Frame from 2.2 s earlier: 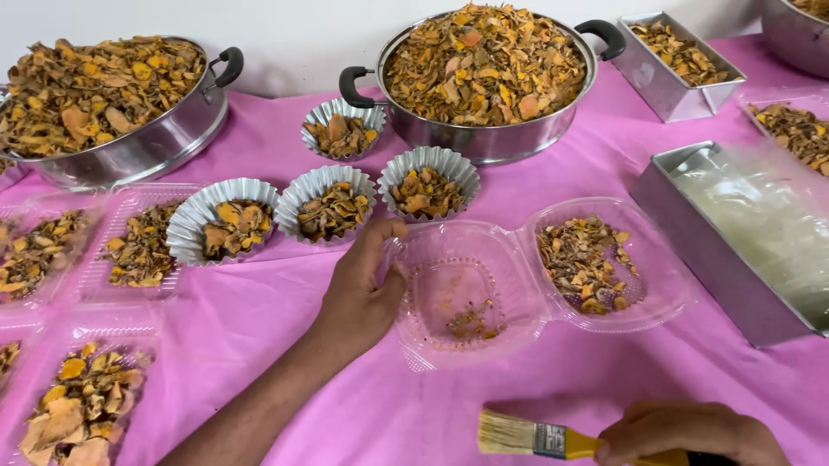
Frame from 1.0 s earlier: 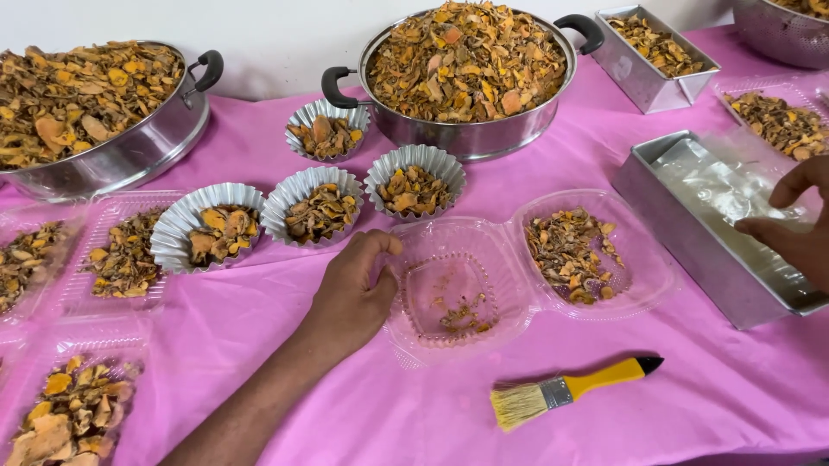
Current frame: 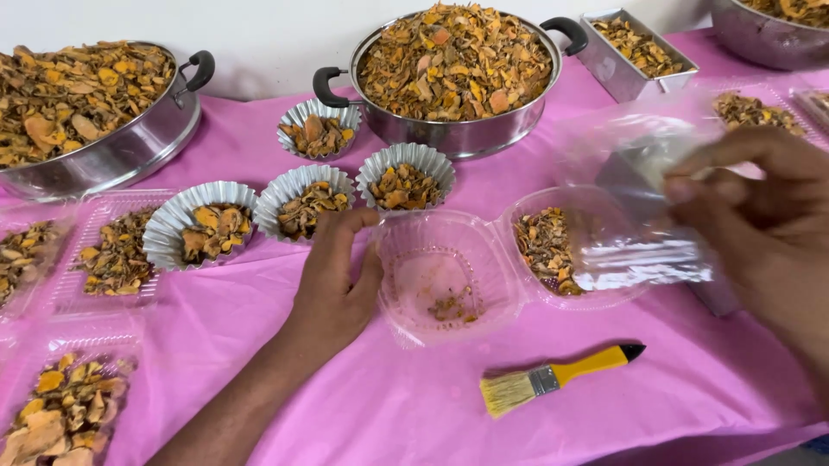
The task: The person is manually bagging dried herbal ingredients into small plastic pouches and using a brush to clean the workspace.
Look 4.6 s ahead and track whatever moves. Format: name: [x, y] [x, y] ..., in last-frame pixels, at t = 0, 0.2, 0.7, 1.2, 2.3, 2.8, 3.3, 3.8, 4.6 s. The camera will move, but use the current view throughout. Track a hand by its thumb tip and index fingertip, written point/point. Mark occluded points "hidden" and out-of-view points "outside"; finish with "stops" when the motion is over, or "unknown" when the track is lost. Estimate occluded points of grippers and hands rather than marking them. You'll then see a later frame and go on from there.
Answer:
small clear plastic pouch: [635, 201] [550, 197] [434, 250] [493, 182] [466, 213] [479, 211] [470, 209] [521, 155] [520, 167]
left hand: [374, 254]/[381, 223] [399, 265]/[392, 234] [381, 278]/[409, 269] [481, 226]/[477, 262] [507, 272]/[481, 289] [512, 281]/[485, 302] [516, 267]/[498, 295] [412, 166]/[416, 154] [473, 207]/[437, 147]
right hand: [670, 190]/[692, 174] [574, 182]/[603, 131] [469, 290]/[444, 257] [532, 215]/[520, 200] [514, 244]/[542, 262] [531, 240]/[569, 264] [542, 226]/[514, 224] [585, 181]/[584, 165] [568, 183]/[563, 159]

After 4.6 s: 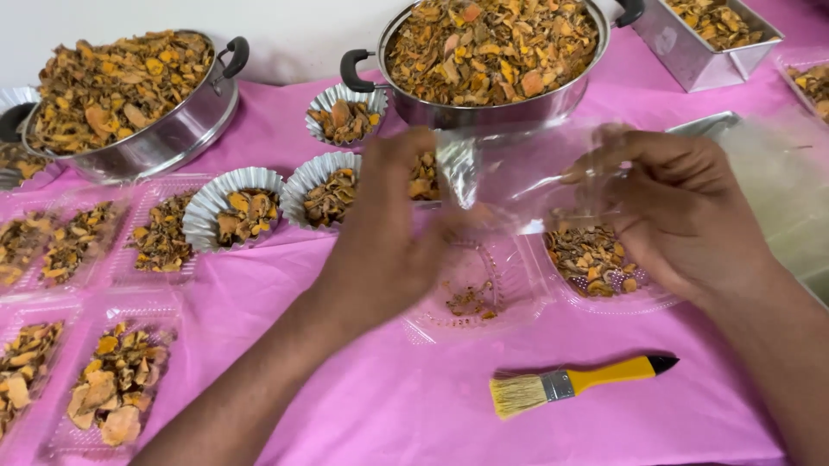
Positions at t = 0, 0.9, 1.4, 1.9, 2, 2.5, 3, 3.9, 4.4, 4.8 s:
small clear plastic pouch: [528, 175] [531, 196] [505, 216] [530, 218] [532, 221] [530, 211] [525, 207] [516, 198] [539, 209] [538, 213]
pinch of dried turmeric slices: hidden hidden hidden hidden hidden [576, 230] [575, 231] [583, 207] [591, 190] [578, 200]
left hand: [481, 213]/[446, 146] [558, 231]/[514, 198] [514, 254]/[498, 211] [545, 257]/[522, 208] [547, 259]/[519, 207] [552, 247]/[528, 215] [545, 235]/[526, 204] [540, 235]/[512, 193] [562, 243]/[528, 214] [564, 249]/[533, 217]
right hand: [596, 185]/[588, 160] [558, 209]/[530, 206] [571, 256]/[533, 257] [569, 274]/[548, 192] [570, 275]/[551, 206] [559, 264]/[553, 224] [564, 260]/[552, 229] [601, 230]/[598, 209] [605, 216]/[604, 198] [593, 224]/[574, 196]

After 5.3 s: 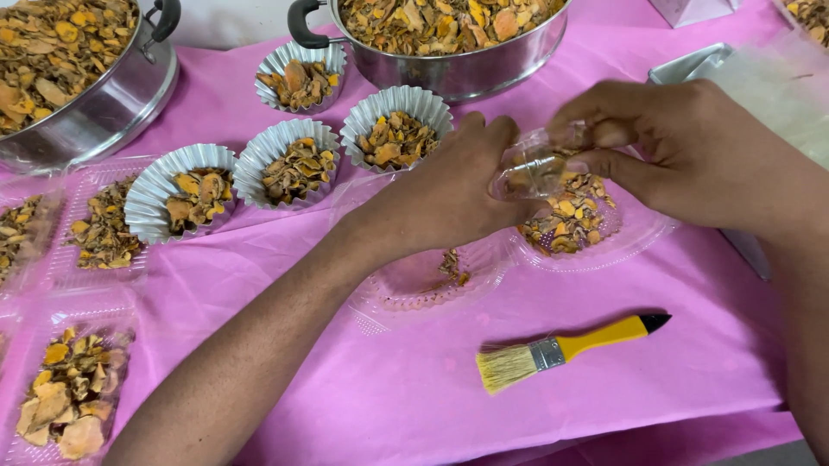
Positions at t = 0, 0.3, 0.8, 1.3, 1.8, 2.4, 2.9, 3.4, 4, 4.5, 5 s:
small clear plastic pouch: [527, 168] [532, 163] [526, 149] [520, 147] [502, 172] [502, 174] [521, 171] [536, 175] [535, 157] [535, 148] [527, 133]
pinch of dried turmeric slices: [547, 166] [535, 167] [515, 161] [504, 165] hidden hidden hidden hidden hidden hidden hidden
pinch of dried turmeric slices: hidden hidden hidden hidden [565, 173] [566, 186] [559, 171] [545, 169] [534, 166] [531, 161] [518, 142]
left hand: [547, 212]/[512, 179] [554, 205]/[510, 175] [561, 188]/[515, 151] [560, 191]/[514, 144] [510, 216]/[480, 175] [512, 219]/[479, 176] [539, 219]/[502, 159] [558, 225]/[528, 172] [566, 203]/[523, 167] [571, 194]/[524, 150] [571, 171]/[510, 137]
right hand: [576, 163]/[556, 137] [575, 152]/[584, 132] [631, 112]/[588, 98] [589, 160]/[529, 149] [586, 188]/[547, 144] [570, 207]/[558, 191] [585, 175]/[560, 170] [573, 180]/[556, 152] [548, 150]/[548, 134] [604, 103]/[581, 89] [612, 156]/[548, 125]

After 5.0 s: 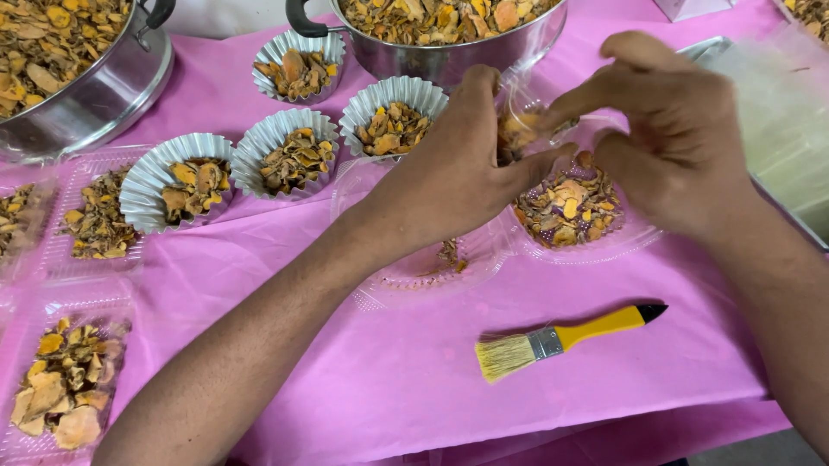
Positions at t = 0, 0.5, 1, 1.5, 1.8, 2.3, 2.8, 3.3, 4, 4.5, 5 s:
small clear plastic pouch: [527, 123] [525, 114] [519, 126] [511, 138] [500, 159] [505, 159] [524, 162] [521, 159] [533, 151] [511, 133] [505, 139]
pinch of dried turmeric slices: [518, 132] [517, 127] [510, 143] [502, 148] [487, 173] [491, 173] [512, 177] [511, 174] hidden hidden hidden
pinch of dried turmeric slices: hidden hidden hidden hidden [563, 194] [555, 195] [571, 142] [573, 135] [533, 155] [507, 158] [501, 156]
left hand: [571, 161]/[510, 127] [576, 151]/[509, 125] [562, 170]/[517, 129] [550, 179]/[505, 138] [514, 207]/[485, 156] [515, 207]/[488, 158] [537, 209]/[509, 149] [541, 203]/[509, 151] [564, 196]/[523, 151] [540, 103]/[499, 119] [497, 75]/[489, 117]
right hand: [611, 146]/[547, 115] [614, 142]/[571, 119] [585, 165]/[527, 138] [592, 151]/[550, 129] [563, 216]/[547, 165] [555, 209]/[541, 218] [581, 151]/[563, 132] [587, 143]/[566, 125] [549, 134]/[547, 138] [539, 146]/[518, 88] [547, 136]/[549, 109]

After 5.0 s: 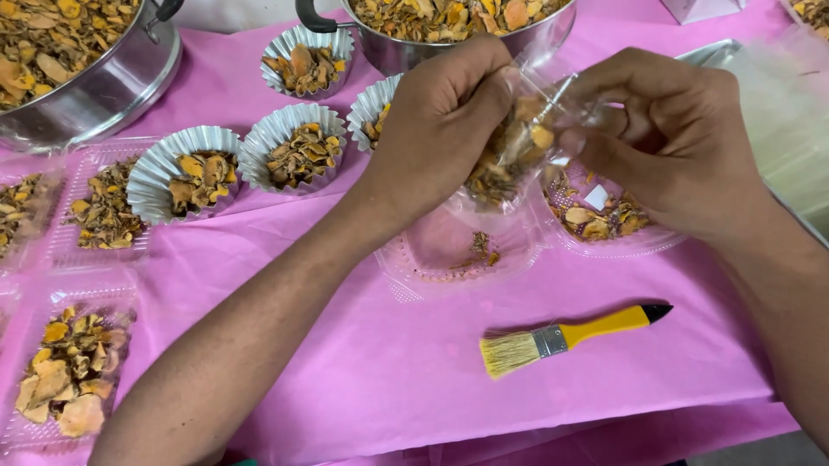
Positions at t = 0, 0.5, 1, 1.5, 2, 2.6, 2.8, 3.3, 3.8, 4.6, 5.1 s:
small clear plastic pouch: [516, 136] [517, 164] [501, 208] [507, 220] [538, 106] [569, 62] [563, 71] [540, 112] [571, 59] [553, 85] [543, 121]
pinch of dried turmeric slices: [512, 153] [492, 190] [474, 236] [474, 247] [499, 126] [527, 78] [516, 87] [501, 107] [534, 67] [513, 92] [523, 143]
left hand: [510, 71]/[501, 113] [523, 89]/[494, 126] [527, 146]/[496, 167] [531, 156]/[492, 175] [510, 36]/[500, 62] [482, 95]/[431, 121] [474, 101]/[435, 124] [466, 96]/[456, 120] [473, 64]/[440, 98] [482, 70]/[456, 70] [559, 188]/[511, 106]
right hand: [558, 134]/[561, 106] [542, 178]/[511, 173] [559, 218]/[497, 223] [547, 224]/[618, 237] [590, 120]/[546, 99] [608, 83]/[581, 54] [601, 113]/[567, 91] [593, 152]/[586, 198] [616, 105]/[600, 62] [600, 138]/[543, 86] [575, 162]/[524, 140]

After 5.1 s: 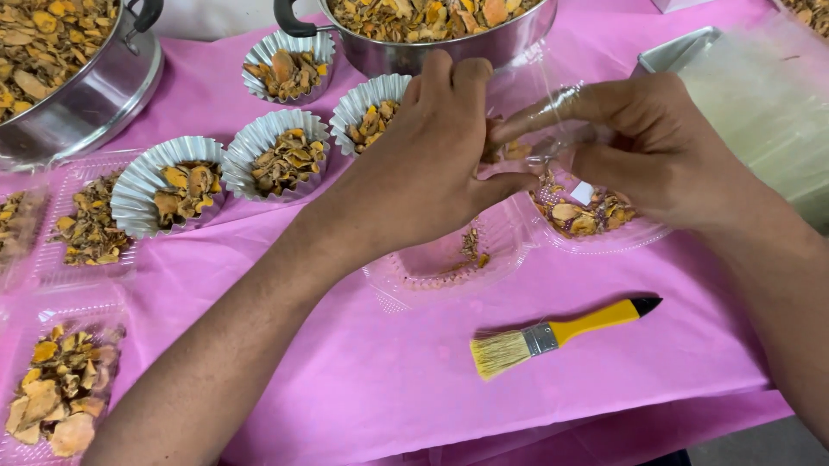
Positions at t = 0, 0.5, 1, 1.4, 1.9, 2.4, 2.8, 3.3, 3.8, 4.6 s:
small clear plastic pouch: [522, 119] [522, 124] [529, 136] [526, 151] [521, 153] [519, 152] [516, 151] stops
left hand: [541, 186]/[490, 105] [539, 185]/[499, 111] [570, 176]/[508, 112] [540, 200]/[512, 140] [543, 196]/[511, 130] [540, 195]/[505, 134] [536, 193]/[504, 128] stops
right hand: [556, 159]/[503, 139] [553, 144]/[526, 72] [551, 154]/[511, 112] [619, 116]/[585, 120] [576, 157]/[551, 159] [588, 162]/[560, 173] [593, 146]/[569, 143] [579, 189]/[538, 154] [579, 168]/[548, 149] [577, 195]/[543, 193]

